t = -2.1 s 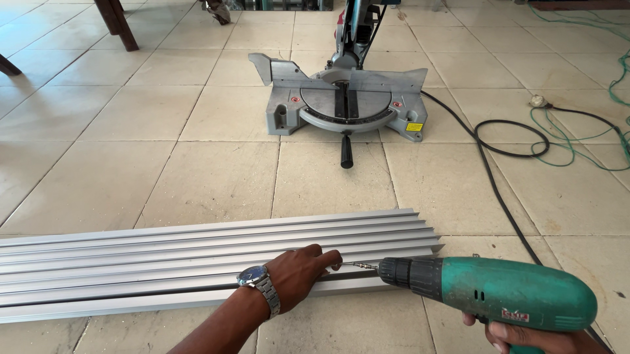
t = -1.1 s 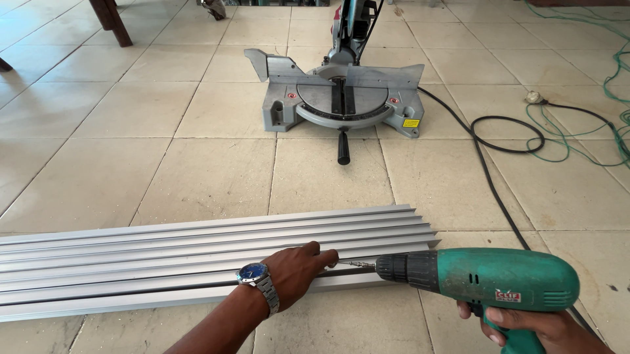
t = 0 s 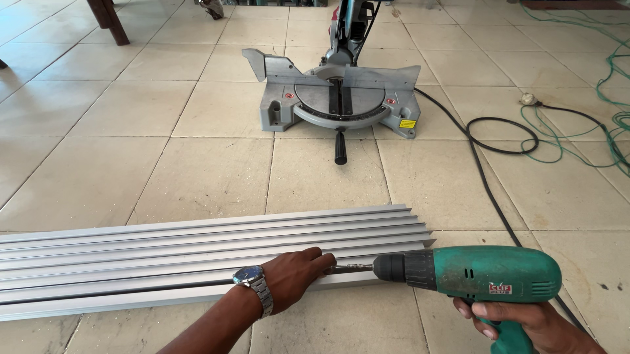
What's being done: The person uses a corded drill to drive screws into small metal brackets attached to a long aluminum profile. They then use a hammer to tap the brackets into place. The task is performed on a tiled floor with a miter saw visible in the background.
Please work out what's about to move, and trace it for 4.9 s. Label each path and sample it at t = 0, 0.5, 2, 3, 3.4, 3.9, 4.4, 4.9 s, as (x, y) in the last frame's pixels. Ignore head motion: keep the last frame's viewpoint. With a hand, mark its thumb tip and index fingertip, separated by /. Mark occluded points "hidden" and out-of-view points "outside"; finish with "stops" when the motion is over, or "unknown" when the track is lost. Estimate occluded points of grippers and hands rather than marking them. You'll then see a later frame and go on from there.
right hand: (473, 310)/(463, 294) (471, 305)/(461, 293) (461, 301)/(454, 292) (457, 301)/(446, 297) (457, 301)/(444, 293) (457, 301)/(445, 293) (456, 301)/(441, 291) (457, 304)/(440, 290)

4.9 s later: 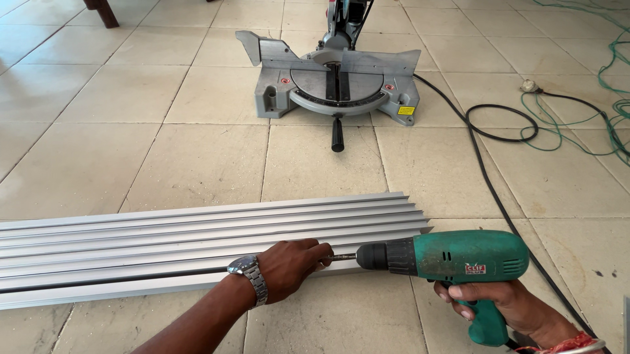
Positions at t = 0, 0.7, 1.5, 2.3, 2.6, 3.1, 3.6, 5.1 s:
left hand: (322, 263)/(323, 264) (321, 266)/(327, 265) (320, 260)/(324, 260) (320, 263)/(322, 265) (325, 257)/(326, 259) (316, 225)/(329, 225) (323, 245)/(340, 250) (331, 263)/(335, 254)
right hand: (453, 291)/(436, 277) (457, 298)/(436, 279) (445, 277)/(430, 266) (450, 276)/(431, 264) (465, 265)/(442, 252) (488, 287)/(470, 269) (471, 308)/(457, 294) (484, 273)/(472, 266)

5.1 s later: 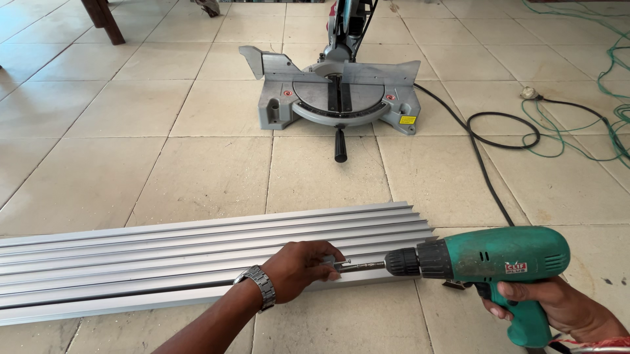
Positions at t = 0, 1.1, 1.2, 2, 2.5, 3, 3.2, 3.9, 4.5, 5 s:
left hand: (336, 274)/(340, 265) (338, 277)/(341, 267) (337, 276)/(340, 266) (337, 275)/(342, 267) (337, 279)/(341, 271) (326, 244)/(327, 239) (323, 243)/(322, 235) (342, 263)/(341, 256) (344, 276)/(341, 270) (347, 278)/(348, 261)
right hand: (491, 282)/(478, 274) (482, 282)/(467, 276) (482, 282)/(467, 276) (480, 281)/(463, 272) (488, 299)/(470, 276) (513, 348)/(503, 327) (508, 352)/(506, 340) (502, 312)/(534, 322) (394, 283)/(389, 254) (372, 289)/(363, 261)

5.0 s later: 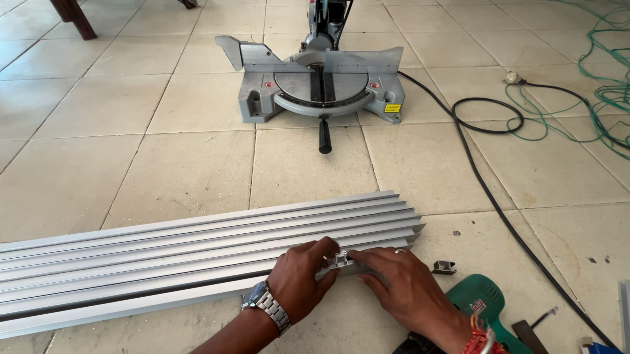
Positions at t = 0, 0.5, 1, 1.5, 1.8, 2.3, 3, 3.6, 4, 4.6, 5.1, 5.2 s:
left hand: (336, 270)/(336, 253) (336, 277)/(345, 259) (339, 276)/(338, 260) (336, 277)/(338, 259) (336, 278)/(335, 261) (341, 271)/(341, 258) (351, 262)/(351, 269) (350, 266)/(348, 270) (349, 268)/(348, 271) (332, 255)/(331, 242) (315, 247)/(318, 236) (315, 247)/(319, 233)
right hand: (362, 281)/(352, 253) (361, 282)/(351, 249) (354, 276)/(351, 258) (354, 275)/(351, 257) (355, 276)/(352, 258) (357, 265)/(360, 251) (365, 255)/(360, 261) (494, 338)/(519, 326) (477, 330)/(496, 326) (503, 291)/(499, 263) (451, 259)/(442, 254) (452, 256)/(442, 251)

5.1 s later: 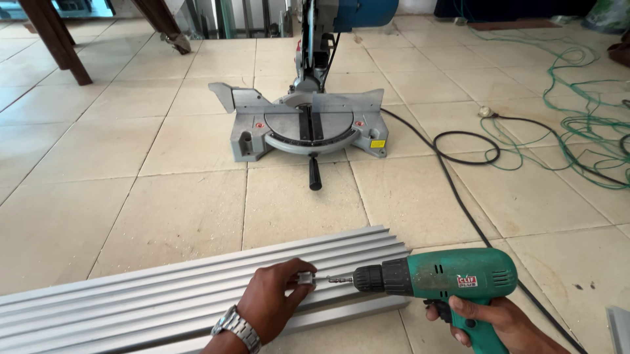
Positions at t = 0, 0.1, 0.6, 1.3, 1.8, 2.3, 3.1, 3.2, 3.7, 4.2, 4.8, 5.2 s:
left hand: (309, 286)/(312, 274) (309, 286)/(312, 271) (312, 286)/(314, 268) (310, 283)/(314, 265) (310, 284)/(313, 268) (309, 283)/(313, 268) (317, 290)/(315, 277) (318, 288)/(316, 280) (315, 286)/(323, 308) (317, 291)/(329, 307) (330, 292)/(336, 290) (323, 277)/(335, 319)
right hand: (445, 292)/(436, 286) (445, 288)/(436, 283) (446, 288)/(438, 285) (447, 283)/(438, 281) (451, 282)/(434, 280) (452, 281)/(436, 279) (450, 286)/(437, 278) (452, 289)/(440, 280) (462, 303)/(454, 293) (467, 303)/(457, 291) (469, 292)/(452, 283) (473, 297)/(453, 285)

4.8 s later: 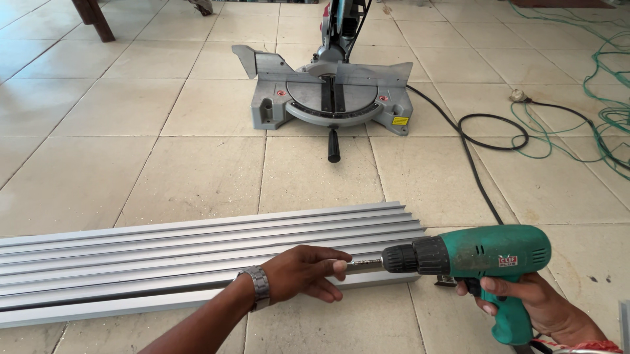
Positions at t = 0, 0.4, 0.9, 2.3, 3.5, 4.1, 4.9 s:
left hand: (341, 261)/(346, 260) (335, 246)/(343, 287) (336, 256)/(345, 295) (338, 284)/(330, 276) (347, 263)/(343, 271) (326, 282)/(332, 267) (329, 282)/(331, 269)
right hand: (479, 275)/(462, 265) (482, 279)/(463, 267) (477, 286)/(464, 272) (477, 267)/(462, 255) (473, 267)/(457, 252) (469, 267)/(455, 257) (468, 268)/(455, 258)

